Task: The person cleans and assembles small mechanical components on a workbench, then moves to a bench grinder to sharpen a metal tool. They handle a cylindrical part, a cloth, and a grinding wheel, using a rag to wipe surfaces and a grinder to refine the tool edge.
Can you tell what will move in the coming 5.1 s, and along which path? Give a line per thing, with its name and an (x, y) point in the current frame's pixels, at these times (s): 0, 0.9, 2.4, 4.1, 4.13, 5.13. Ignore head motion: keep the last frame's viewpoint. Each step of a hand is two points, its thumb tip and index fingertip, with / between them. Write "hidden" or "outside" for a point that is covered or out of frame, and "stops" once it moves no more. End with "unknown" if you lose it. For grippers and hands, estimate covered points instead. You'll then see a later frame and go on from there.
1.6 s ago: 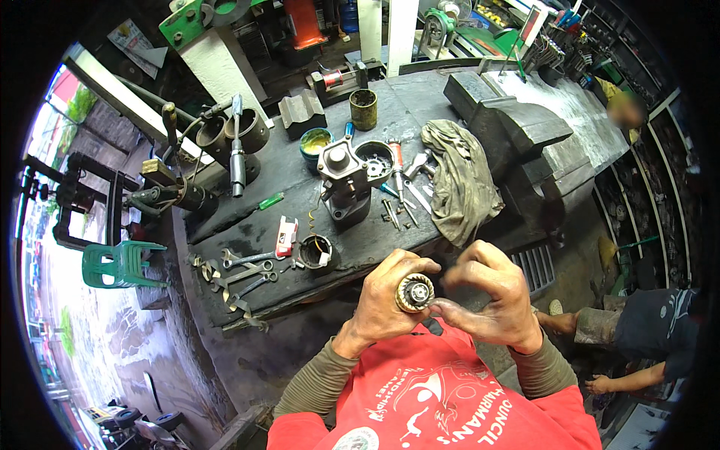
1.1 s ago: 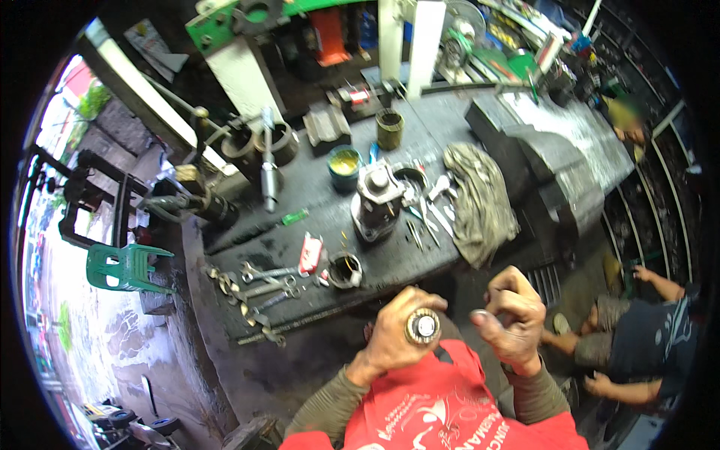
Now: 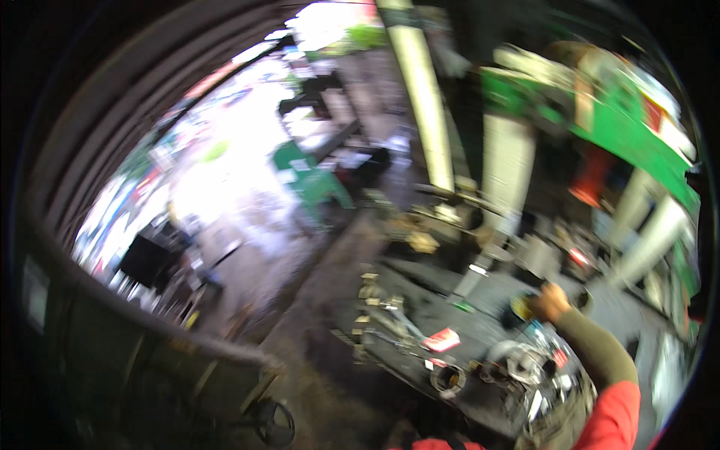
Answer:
cylindrical motor armature: hidden (389, 395) (442, 413) (372, 430) (375, 429) hidden
left hand: outside (408, 407)/(401, 391) (444, 423)/(454, 410) (385, 439)/(381, 428) (390, 436)/(385, 423) (443, 375)/(443, 369)
right hand: (539, 316)/(537, 310) (543, 435)/(537, 375) (454, 449)/(454, 418) (558, 322)/(535, 306) (559, 322)/(536, 307) (493, 447)/(502, 429)

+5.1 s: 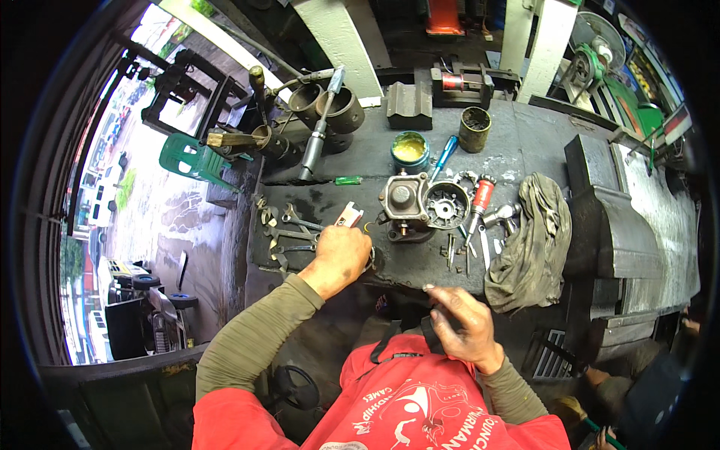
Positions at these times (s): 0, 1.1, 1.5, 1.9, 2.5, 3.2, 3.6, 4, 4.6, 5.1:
ball-peen hammer: (501, 215) (501, 215) (501, 215) (526, 160) (489, 270) (371, 276) (361, 255) (368, 254) (371, 254) (483, 299)
dirty olive-grey rag: (532, 245) (532, 245) (532, 245) (519, 274) (516, 217) stops
left hand: (352, 255)/(350, 249) (516, 293)/(519, 282) (427, 320)/(432, 305) (345, 281)/(339, 265) (367, 266)/(361, 245) (343, 255)/(346, 247) (372, 267)/(359, 222) (370, 266)/(362, 228) (371, 264)/(361, 232) (356, 237)/(353, 216)
right hand: (440, 313)/(433, 287) (512, 257)/(533, 226) (516, 238)/(524, 209) (536, 190)/(555, 161) (481, 225)/(527, 176) (389, 290)/(396, 236) (375, 267)/(386, 228) (383, 271)/(395, 237) (393, 271)/(406, 243) (478, 320)/(512, 300)

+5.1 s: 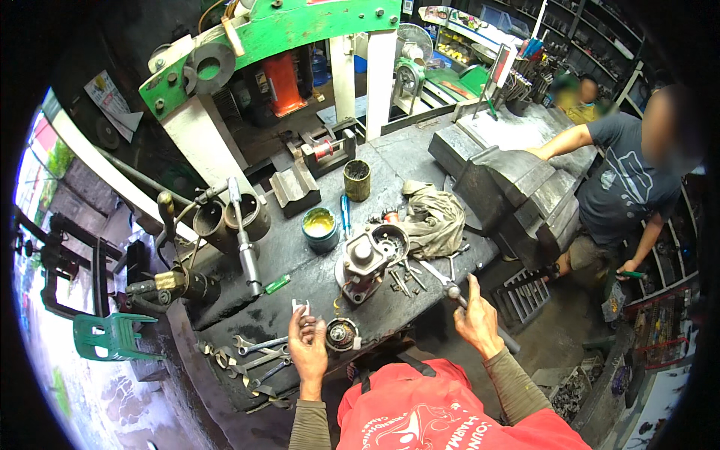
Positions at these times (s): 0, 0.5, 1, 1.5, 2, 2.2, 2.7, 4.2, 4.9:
ball-peen hammer: (453, 292) (457, 209) (475, 275) (455, 248) (432, 218) stops
dirty olive-grey rag: (433, 222) (433, 222) (444, 138) (448, 182) (483, 221) (488, 201) (461, 211) stops
small dark screw: hidden hidden hidden hidden (421, 290) (421, 290) (421, 290) hidden (432, 280)
left hand: (323, 324)/(306, 309) (447, 281)/(436, 257) (425, 125)/(420, 117) (397, 168)/(412, 142) (478, 185)/(487, 194) (496, 223)/(486, 212) (393, 299)/(389, 286) (397, 295)/(389, 288) (385, 301)/(393, 297)
right hand: (462, 310)/(473, 276) (464, 227)/(476, 188) (480, 290)/(491, 253) (469, 232)/(473, 197) (505, 231)/(504, 201) (489, 194)/(490, 176) (449, 219)/(444, 212) (414, 283)/(407, 278) (428, 288)/(426, 284)

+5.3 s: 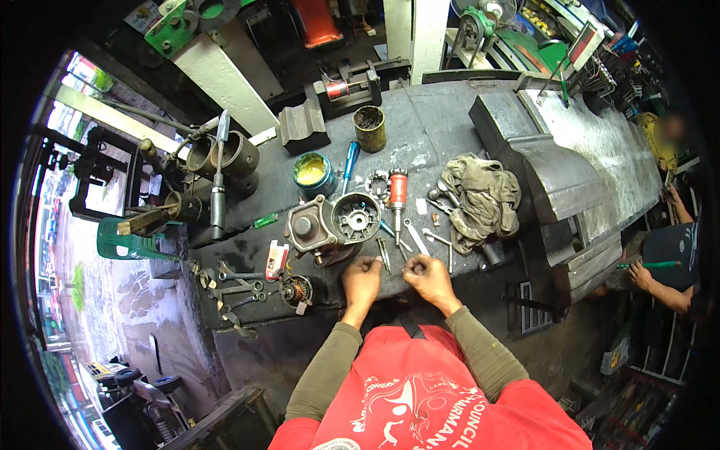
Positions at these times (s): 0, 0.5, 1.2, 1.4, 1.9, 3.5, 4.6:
long steel bolt: (384, 254) (373, 289) (355, 347) hidden hidden hidden (122, 115)
small dark screw: (412, 268) (440, 282) hidden hidden hidden hidden hidden
left hand: (379, 259)/(374, 263) (390, 255)/(375, 257) (348, 331)/(365, 333) (302, 362)/(313, 366) (207, 378)/(209, 372) (115, 179)/(117, 179) (125, 116)/(127, 116)
right hand: (407, 272)/(410, 268) (437, 286)/(434, 284) (345, 322)/(344, 321) (293, 361)/(297, 355) (203, 401)/(198, 397) (111, 171)/(112, 171) (124, 112)/(126, 113)

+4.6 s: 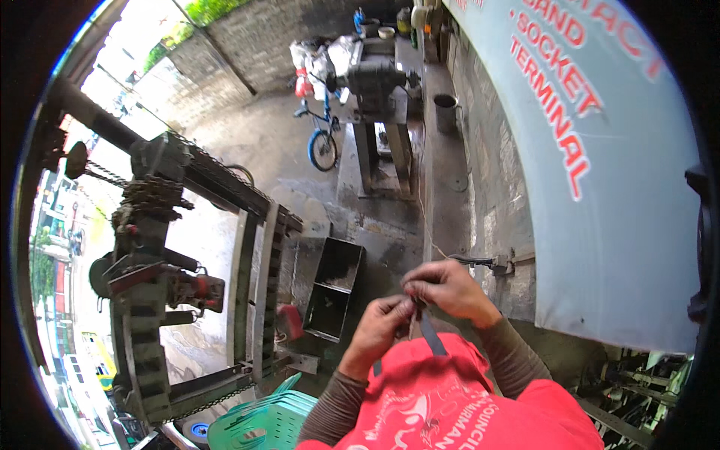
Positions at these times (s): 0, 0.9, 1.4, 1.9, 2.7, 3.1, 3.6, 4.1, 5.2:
long steel bolt: (413, 317) (331, 133) (335, 118) (327, 116) hidden hidden hidden hidden hidden
small dark screw: hidden hidden hidden (335, 110) (363, 139) (389, 168) hidden hidden hidden
left hand: (409, 304)/(419, 309) (326, 127)/(331, 128) (330, 115)/(335, 114) (323, 118)/(329, 116) (296, 171)/(287, 175) (304, 162)/(297, 165) (349, 142)/(343, 148) (416, 158)/(418, 161) (420, 157)/(416, 155)
right hand: (411, 286)/(406, 282) (372, 130)/(376, 114) (354, 118)/(360, 115) (337, 109)/(338, 111) (363, 138)/(363, 142) (387, 168)/(387, 169) (410, 197)/(404, 201) (426, 197)/(432, 196) (445, 172)/(443, 187)

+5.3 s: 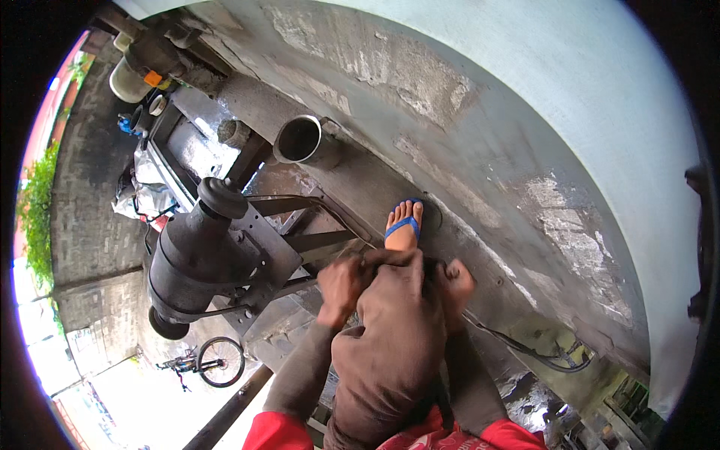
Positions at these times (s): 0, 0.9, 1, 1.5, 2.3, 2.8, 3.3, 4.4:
long steel bolt: hidden hidden hidden hidden (275, 378) (218, 345) (214, 320) (219, 317)
left hand: (368, 268)/(359, 265) (373, 275)/(363, 270) (370, 268)/(356, 257) (327, 325)/(331, 330) (266, 378)/(275, 378) (217, 344)/(226, 338) (209, 321)/(215, 313) (214, 317)/(220, 311)
right hand: (430, 265)/(441, 278) (426, 270)/(430, 274) (421, 267)/(431, 270) (420, 310)/(419, 308) (393, 354)/(392, 346) (219, 340)/(219, 335) (218, 315)/(218, 309) (215, 309)/(225, 310)

